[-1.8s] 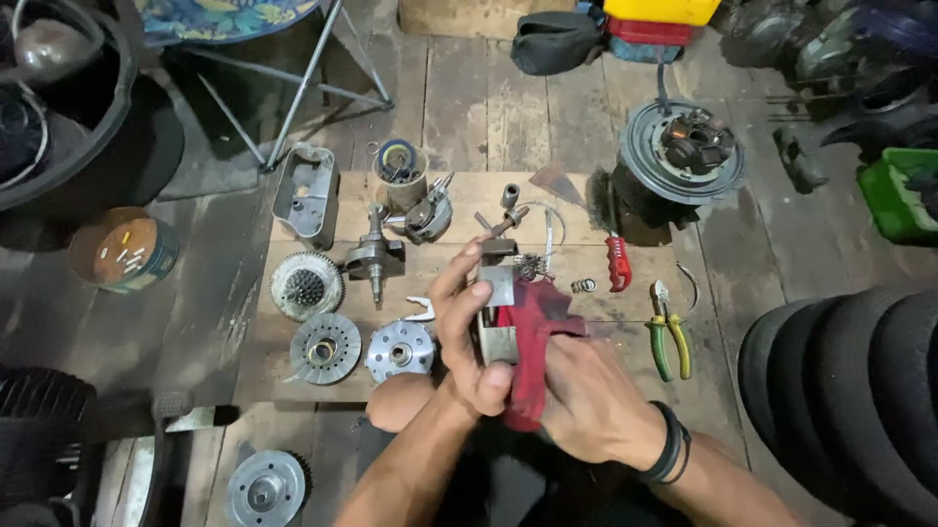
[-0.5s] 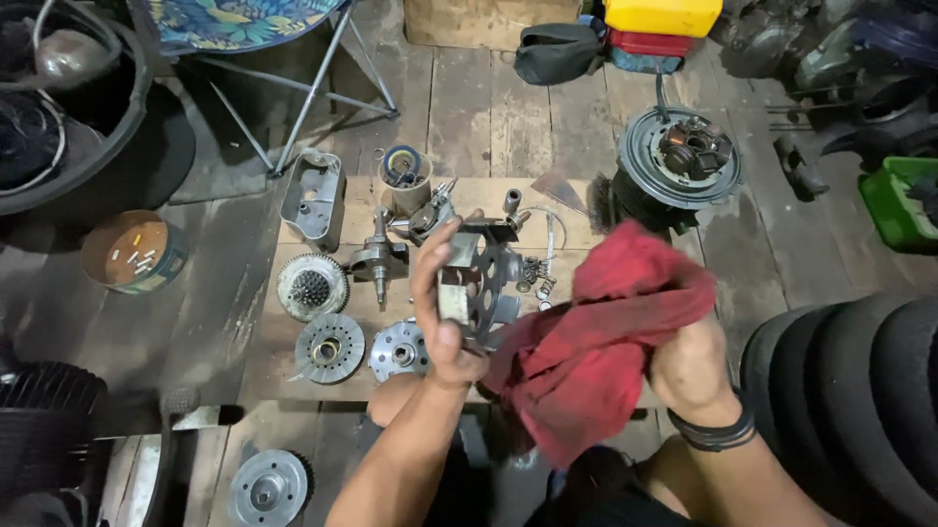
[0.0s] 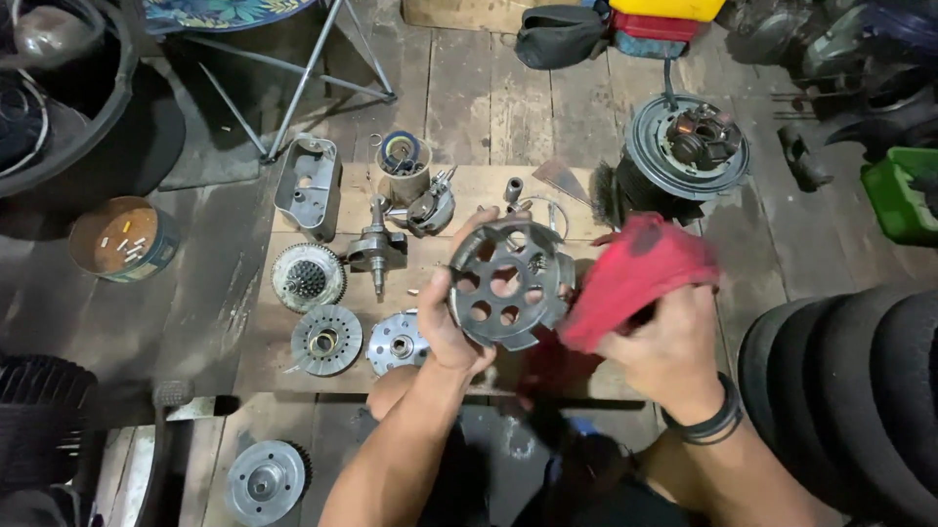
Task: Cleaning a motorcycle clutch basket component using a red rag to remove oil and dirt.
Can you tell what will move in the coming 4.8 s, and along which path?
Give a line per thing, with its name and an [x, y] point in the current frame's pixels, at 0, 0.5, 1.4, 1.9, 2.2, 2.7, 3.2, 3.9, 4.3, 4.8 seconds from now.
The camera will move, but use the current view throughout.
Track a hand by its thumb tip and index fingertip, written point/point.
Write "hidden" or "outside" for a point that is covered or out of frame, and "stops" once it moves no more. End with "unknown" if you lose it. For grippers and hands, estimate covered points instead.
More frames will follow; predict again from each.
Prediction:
perforated metal clutch basket: [507, 283] [509, 303] [515, 310] [525, 329] [531, 332] [532, 331] [540, 312] [554, 325] [554, 320] [552, 328]
red rag: [630, 285] [597, 271] [584, 271] [585, 269] [587, 270] [588, 273] [595, 286] [596, 285] [596, 283] [586, 287]
left hand: [445, 269]/[492, 207] [499, 269]/[532, 233] [507, 270]/[531, 236] [512, 253]/[546, 246] [523, 254]/[552, 251] [521, 254]/[548, 245] [491, 243]/[556, 255] [535, 275]/[565, 253] [530, 271]/[567, 258] [533, 246]/[576, 272]
right hand: [568, 320]/[629, 252] [527, 327]/[562, 317] [530, 316]/[558, 315] [543, 313]/[564, 303] [547, 307]/[573, 293] [555, 306]/[574, 291] [585, 292]/[594, 279] [559, 275]/[570, 260] [563, 273]/[577, 263] [576, 292]/[575, 267]

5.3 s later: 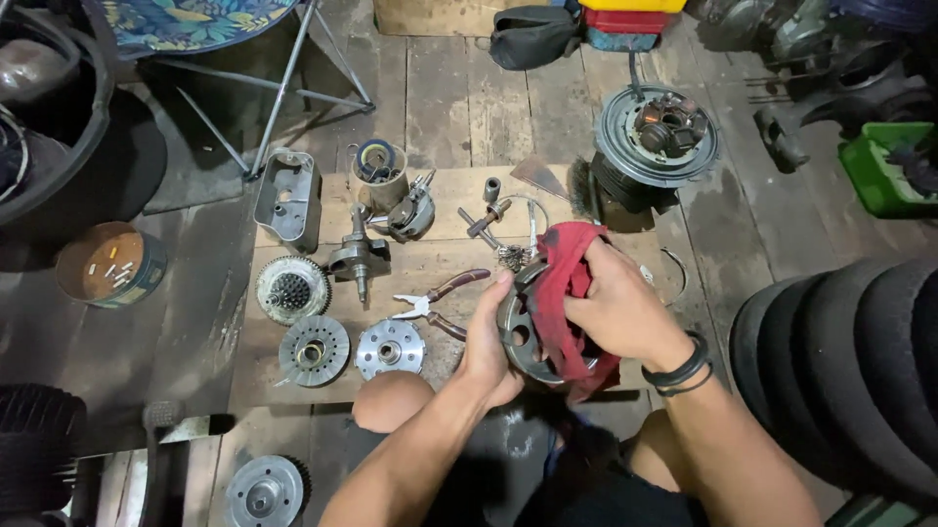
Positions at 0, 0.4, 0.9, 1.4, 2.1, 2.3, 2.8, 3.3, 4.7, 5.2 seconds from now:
perforated metal clutch basket: [528, 324] [523, 326] [524, 326] [532, 322] [519, 300] [507, 295] [487, 297] [475, 291] [489, 283] [474, 298]
red rag: [563, 290] [559, 291] [559, 289] [566, 290] [607, 281] [594, 282] [540, 281] [533, 279] [593, 286] [551, 274]
left hand: [513, 252]/[544, 287] [511, 267]/[543, 297] [502, 246]/[541, 269] [503, 265]/[535, 250] [459, 255]/[510, 248] [445, 262]/[481, 230] [469, 292]/[475, 238] [466, 294]/[464, 235] [430, 256]/[468, 220] [461, 300]/[463, 232]
right hand: [561, 293]/[548, 248] [556, 294]/[545, 260] [546, 277]/[543, 262] [564, 274]/[541, 257] [639, 234]/[608, 252] [603, 248]/[584, 270] [511, 295]/[528, 317] [496, 303]/[523, 329] [548, 319]/[565, 333] [531, 323]/[544, 333]

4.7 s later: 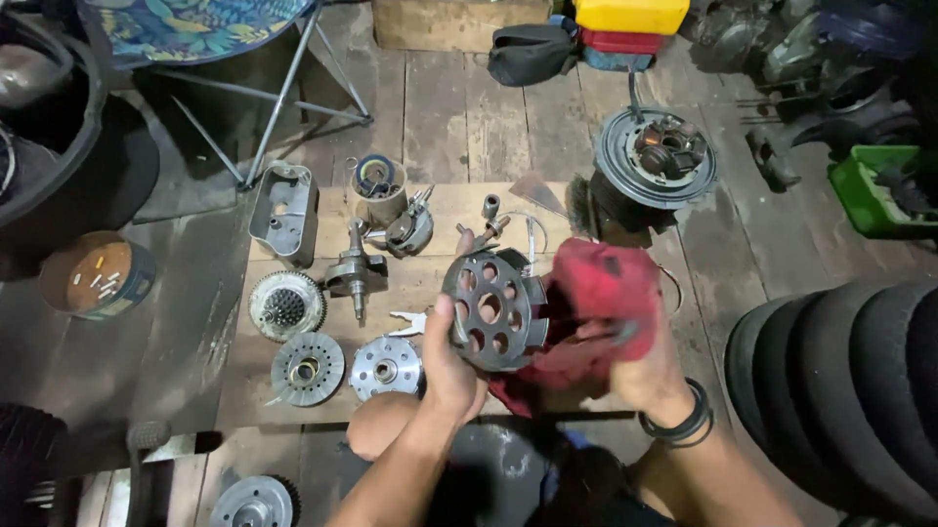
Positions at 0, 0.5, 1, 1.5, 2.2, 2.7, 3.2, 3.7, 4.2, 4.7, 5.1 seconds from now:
perforated metal clutch basket: [494, 307] [481, 325] [492, 330] [487, 324] [485, 325] [493, 323] [501, 323] [526, 339] stops
red rag: [598, 310] [556, 298] [561, 290] [555, 291] [557, 296] [565, 303] [593, 305] [567, 298] [563, 303] stops
left hand: [435, 280]/[472, 242] [469, 329]/[469, 256] [480, 315]/[492, 254] [471, 305]/[477, 245] [479, 314]/[468, 247] [482, 299]/[472, 243] [458, 295]/[476, 247] [507, 316]/[512, 261] [503, 303]/[518, 264] [517, 283]/[532, 267] [513, 300]/[525, 271]
right hand: [552, 344]/[569, 358] [535, 348]/[548, 358] [545, 341]/[566, 360] [528, 345]/[542, 350] [524, 340]/[548, 353] [541, 336]/[566, 357] [555, 306]/[562, 312] [560, 305]/[565, 315] [561, 313]/[566, 319] [567, 306]/[589, 324] [563, 307]/[582, 323]

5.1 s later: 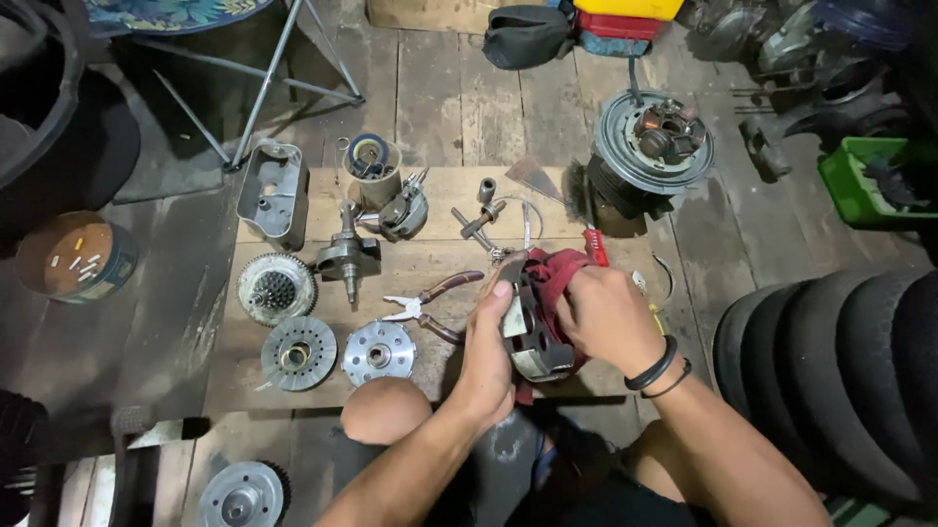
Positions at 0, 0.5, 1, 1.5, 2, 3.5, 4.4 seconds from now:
perforated metal clutch basket: [529, 319] [522, 306] [515, 312] [530, 319] [531, 318] [509, 304] [520, 310]
red rag: [555, 284] [570, 304] [575, 287] [555, 284] [554, 289] [578, 288] [575, 290]
left hand: [511, 282]/[522, 252] [492, 284]/[496, 236] [486, 258]/[516, 253] [527, 294]/[518, 245] [518, 285]/[515, 243] [490, 266]/[514, 256] [503, 288]/[494, 239]
right hand: [559, 290]/[577, 306] [567, 276]/[572, 295] [542, 303]/[549, 286] [548, 299]/[559, 300] [539, 299]/[557, 299] [554, 288]/[561, 296] [580, 265]/[577, 286]

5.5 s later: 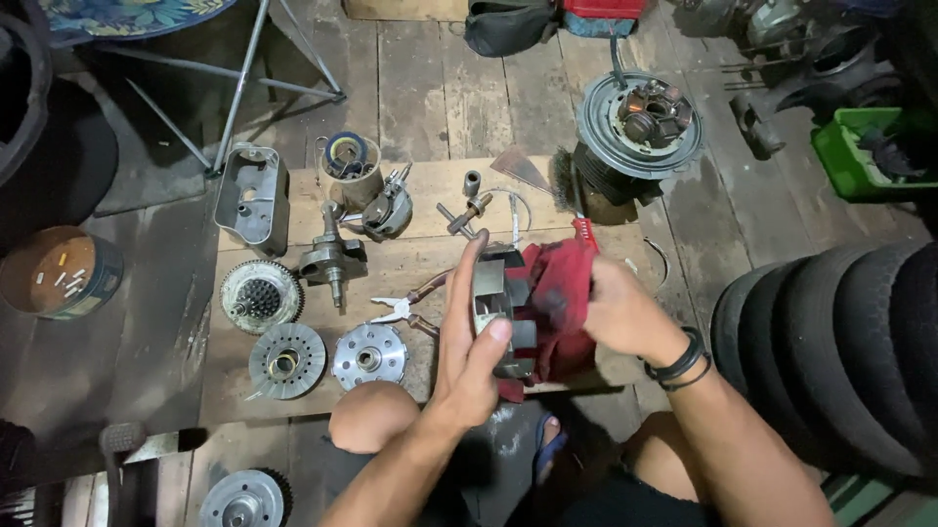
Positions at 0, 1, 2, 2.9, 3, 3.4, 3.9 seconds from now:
red rag: [560, 296] [540, 287] [545, 284] [536, 280] [535, 282] [538, 294] [561, 282]
left hand: [507, 326]/[476, 236] [526, 351]/[496, 257] [537, 358]/[502, 264] [528, 369]/[486, 270] [519, 360]/[481, 266] [518, 368]/[482, 271] [486, 341]/[459, 255]
right hand: [531, 298]/[544, 296] [539, 297]/[545, 311] [539, 290]/[547, 309] [508, 293]/[518, 309] [530, 292]/[537, 314] [526, 301]/[524, 307] [541, 271]/[545, 273]

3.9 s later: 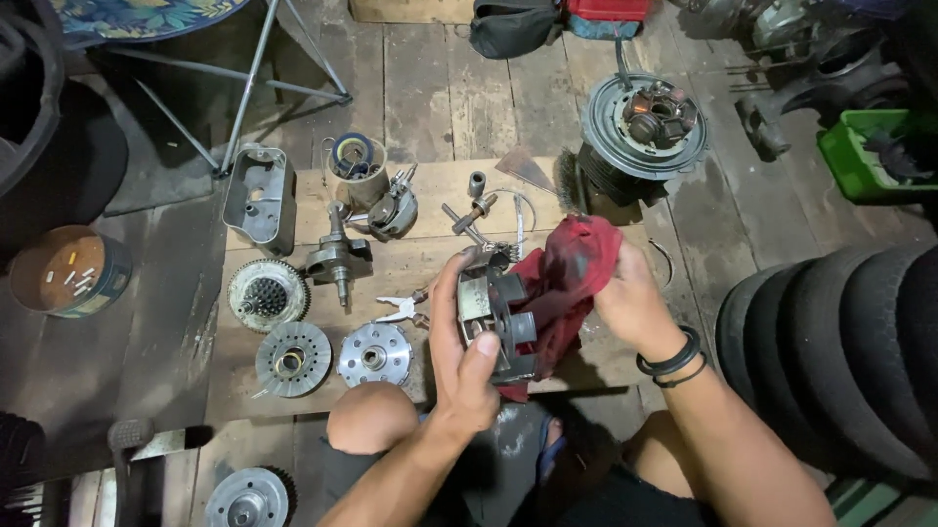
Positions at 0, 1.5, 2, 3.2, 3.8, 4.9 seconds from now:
red rag: [566, 281] [592, 273] [616, 264] [554, 311] [540, 314] [551, 312]
left hand: [491, 337]/[465, 253] [446, 326]/[456, 245] [435, 311]/[438, 238] [498, 364]/[498, 244] [483, 334]/[491, 232] [493, 341]/[496, 235]
right hand: [546, 269]/[550, 272] [551, 294]/[550, 282] [570, 269]/[574, 257] [528, 328]/[550, 336] [520, 335]/[536, 341] [533, 326]/[546, 325]

